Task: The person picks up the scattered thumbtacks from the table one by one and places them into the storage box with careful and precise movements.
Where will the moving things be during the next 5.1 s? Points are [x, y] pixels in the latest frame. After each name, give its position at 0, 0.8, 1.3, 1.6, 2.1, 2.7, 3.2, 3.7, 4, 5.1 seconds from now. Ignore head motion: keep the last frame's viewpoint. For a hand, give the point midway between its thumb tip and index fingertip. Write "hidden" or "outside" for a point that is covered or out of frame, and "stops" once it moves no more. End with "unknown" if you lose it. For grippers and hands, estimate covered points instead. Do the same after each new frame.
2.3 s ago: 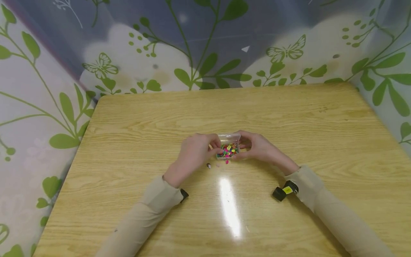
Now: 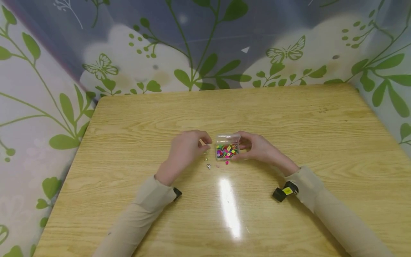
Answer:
small thumbtack: [211, 145] [222, 143] hidden hidden hidden hidden hidden hidden hidden hidden
pale metal thumbtack: hidden hidden hidden hidden [201, 150] [200, 146] [207, 145] [221, 148] [225, 145] hidden
left hand: [210, 145] [222, 143] [220, 141] [211, 139] [202, 149] [198, 143] [207, 145] [220, 147] [223, 144] [207, 140]

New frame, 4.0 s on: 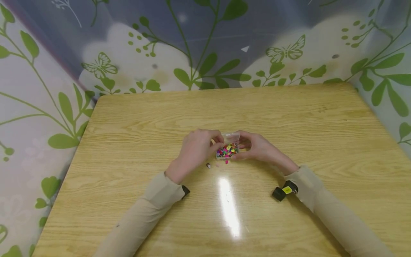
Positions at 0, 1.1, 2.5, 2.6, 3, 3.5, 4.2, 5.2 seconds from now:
yellowish thumbtack: [204, 152] [204, 152] [210, 147] [213, 147] [226, 145] [228, 144] hidden hidden
left hand: [223, 144] [207, 140] [210, 147] [212, 146] [225, 146] [229, 143] [215, 147] [205, 151]

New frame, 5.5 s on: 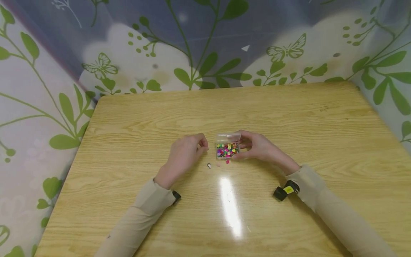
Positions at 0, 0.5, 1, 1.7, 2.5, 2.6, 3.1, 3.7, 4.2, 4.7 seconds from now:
gold thumbtack: [207, 148] [209, 149] [221, 147] [228, 144] hidden hidden hidden hidden hidden hidden
silver thumbtack: [209, 165] [209, 165] [209, 165] [209, 165] [209, 165] [209, 165] [209, 164] [207, 156] [213, 151] [226, 147]
left hand: [207, 147] [209, 148] [221, 148] [228, 144] [213, 155] [211, 157] [209, 163] [206, 154] [212, 152] [227, 147]

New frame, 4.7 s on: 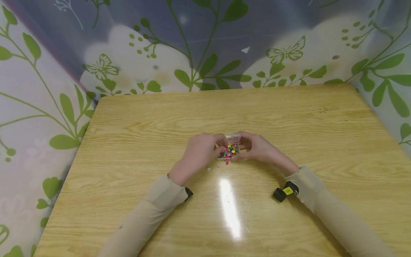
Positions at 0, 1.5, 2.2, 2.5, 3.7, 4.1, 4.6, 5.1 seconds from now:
white thumbtack: [209, 169] [211, 168] [211, 161] [211, 156] [228, 145] hidden hidden hidden
left hand: [226, 147] [211, 167] [211, 161] [212, 156] [228, 145] [223, 154] [221, 163] [218, 164]

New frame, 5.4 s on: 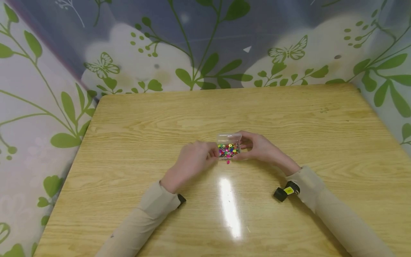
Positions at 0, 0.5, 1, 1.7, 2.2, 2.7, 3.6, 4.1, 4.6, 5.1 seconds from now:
pale pink thumbtack: [216, 158] [222, 147] [225, 144] [224, 147] stops
hot pink thumbtack: [228, 162] [228, 162] [228, 162] [228, 162] [228, 162] [227, 162] [216, 161] [218, 160] [213, 157] [221, 147]
left hand: [217, 157] [220, 148] [223, 143] [224, 144] [229, 160] [224, 163] [215, 160] [217, 160] [211, 156] [220, 149]

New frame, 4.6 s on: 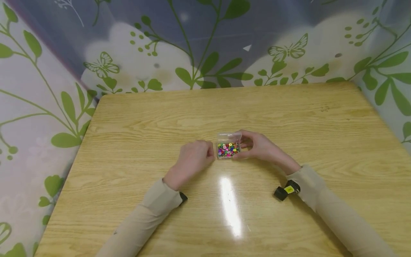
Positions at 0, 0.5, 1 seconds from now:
hot pink thumbtack: [213, 156] [221, 147] [221, 142]
left hand: [212, 156] [220, 148] [221, 142]

